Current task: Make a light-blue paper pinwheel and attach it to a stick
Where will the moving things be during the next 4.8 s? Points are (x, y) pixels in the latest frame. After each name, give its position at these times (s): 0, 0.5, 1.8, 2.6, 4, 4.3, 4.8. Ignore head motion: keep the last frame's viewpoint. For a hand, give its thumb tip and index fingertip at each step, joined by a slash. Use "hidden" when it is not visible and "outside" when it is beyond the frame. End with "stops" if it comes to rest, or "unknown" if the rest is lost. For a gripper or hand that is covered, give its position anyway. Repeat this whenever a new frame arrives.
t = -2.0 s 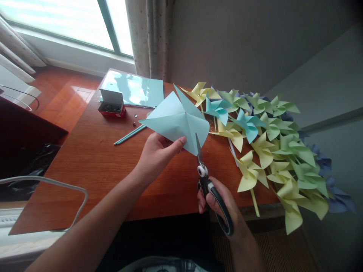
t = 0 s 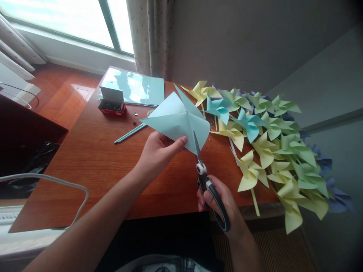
light-blue paper square with diagonal cuts: (184, 117) (183, 116) (182, 122) (188, 124) (188, 123) (191, 122) (192, 127)
left hand: (194, 140)/(185, 144) (194, 141)/(186, 143) (191, 142)/(185, 142) (198, 151)/(193, 148) (186, 135)/(186, 132) (184, 136)/(181, 132) (190, 138)/(186, 131)
right hand: (203, 190)/(202, 191) (201, 190)/(202, 191) (205, 195)/(202, 192) (202, 184)/(200, 186) (195, 187)/(201, 188) (196, 190)/(200, 187) (199, 189)/(200, 186)

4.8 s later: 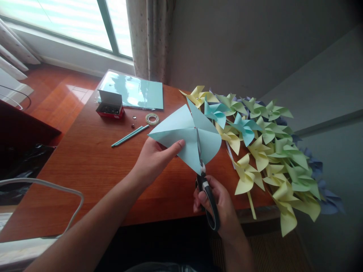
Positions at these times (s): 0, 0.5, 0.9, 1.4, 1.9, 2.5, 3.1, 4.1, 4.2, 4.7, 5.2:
light-blue paper square with diagonal cuts: (191, 131) (190, 132) (190, 131) (182, 123) (188, 133) (195, 155) (194, 139) (182, 124) (181, 123) (182, 125) (184, 129)
black-and-white scissors: (203, 177) (205, 177) (205, 176) (200, 187) (236, 167) (235, 152) (234, 151) (219, 172) (218, 173) (209, 184) (205, 183)
left hand: (188, 142)/(185, 135) (190, 143)/(187, 136) (189, 143)/(187, 138) (176, 132)/(176, 128) (184, 140)/(183, 134) (187, 146)/(192, 142) (201, 161)/(195, 146) (183, 139)/(180, 142) (184, 138)/(181, 142) (181, 139)/(178, 146) (188, 144)/(184, 148)
right hand: (197, 192)/(198, 190) (199, 191)/(200, 190) (199, 190)/(200, 192) (201, 212)/(198, 200) (225, 183)/(223, 179) (214, 164)/(219, 161) (208, 156)/(217, 156) (220, 188)/(208, 190) (217, 188)/(207, 191) (214, 203)/(202, 203) (205, 202)/(199, 201)

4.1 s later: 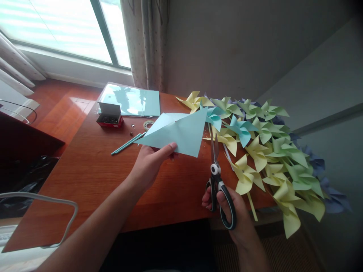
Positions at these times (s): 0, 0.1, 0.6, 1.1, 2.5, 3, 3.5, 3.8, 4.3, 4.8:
black-and-white scissors: (216, 175) (215, 176) (206, 187) (202, 186) stops
left hand: (178, 144)/(176, 148) (178, 144)/(176, 147) (176, 145)/(173, 151) (183, 149)/(179, 153) (185, 152)/(181, 150) (185, 153)/(181, 152) (185, 153)/(183, 152) (185, 153)/(182, 150) (185, 154)/(183, 151) (185, 154)/(182, 153)
right hand: (216, 191)/(206, 193) (214, 191)/(205, 195) (210, 206)/(200, 206) (201, 205)/(198, 205) (204, 206)/(197, 204) (203, 204)/(196, 203) (203, 203)/(196, 203) (204, 205)/(196, 203) (203, 205)/(197, 204) (202, 204)/(198, 205)

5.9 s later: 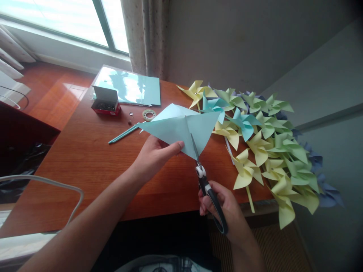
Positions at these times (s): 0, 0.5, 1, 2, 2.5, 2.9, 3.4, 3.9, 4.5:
light-blue paper square with diagonal cuts: (183, 124) (182, 124) (182, 129) (182, 129) (184, 127) (180, 125) (173, 122) (185, 130) (183, 131)
left hand: (187, 145)/(183, 143) (186, 144)/(182, 139) (187, 147)/(184, 146) (191, 149)/(188, 144) (192, 150)/(188, 145) (188, 146)/(185, 136) (182, 147)/(183, 131) (191, 151)/(190, 148) (190, 151)/(189, 147)

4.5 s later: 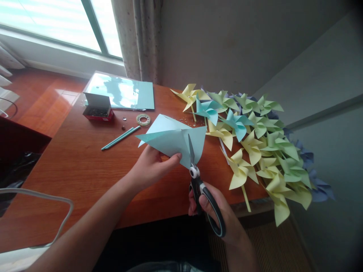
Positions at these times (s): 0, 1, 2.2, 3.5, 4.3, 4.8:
light-blue paper square with diagonal cuts: (176, 135) (186, 136) (181, 138) (180, 136) stops
left hand: (184, 155)/(183, 150) (186, 155)/(186, 144) stops
right hand: (198, 194)/(191, 198) (193, 195)/(190, 195) (195, 193)/(189, 194) (191, 192)/(189, 195) stops

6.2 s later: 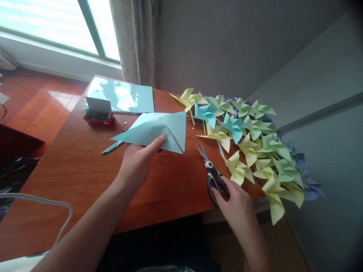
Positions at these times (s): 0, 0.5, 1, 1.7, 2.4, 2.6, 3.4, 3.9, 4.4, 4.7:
light-blue paper square with diagonal cuts: (159, 127) (162, 129) (163, 130) (174, 136) (180, 140) (180, 140) (179, 146) (166, 148) (147, 158) (149, 158)
black-and-white scissors: (211, 169) (208, 161) (205, 159) (206, 171) stops
left hand: (167, 137)/(162, 136) (170, 139)/(165, 137) (170, 139)/(166, 137) (176, 147)/(174, 139) (167, 133)/(168, 131) (166, 134)/(166, 132) (179, 129)/(179, 123) (173, 131)/(175, 132) (159, 143)/(162, 143) (160, 141)/(161, 142)
right hand: (213, 187)/(217, 177) (210, 175)/(216, 169) (209, 171)/(212, 167) (214, 140)/(193, 142) (198, 138)/(195, 135) (198, 138)/(196, 135) (189, 142)/(187, 141) (192, 126)/(189, 119) (169, 138)/(165, 134) (172, 136)/(168, 133)

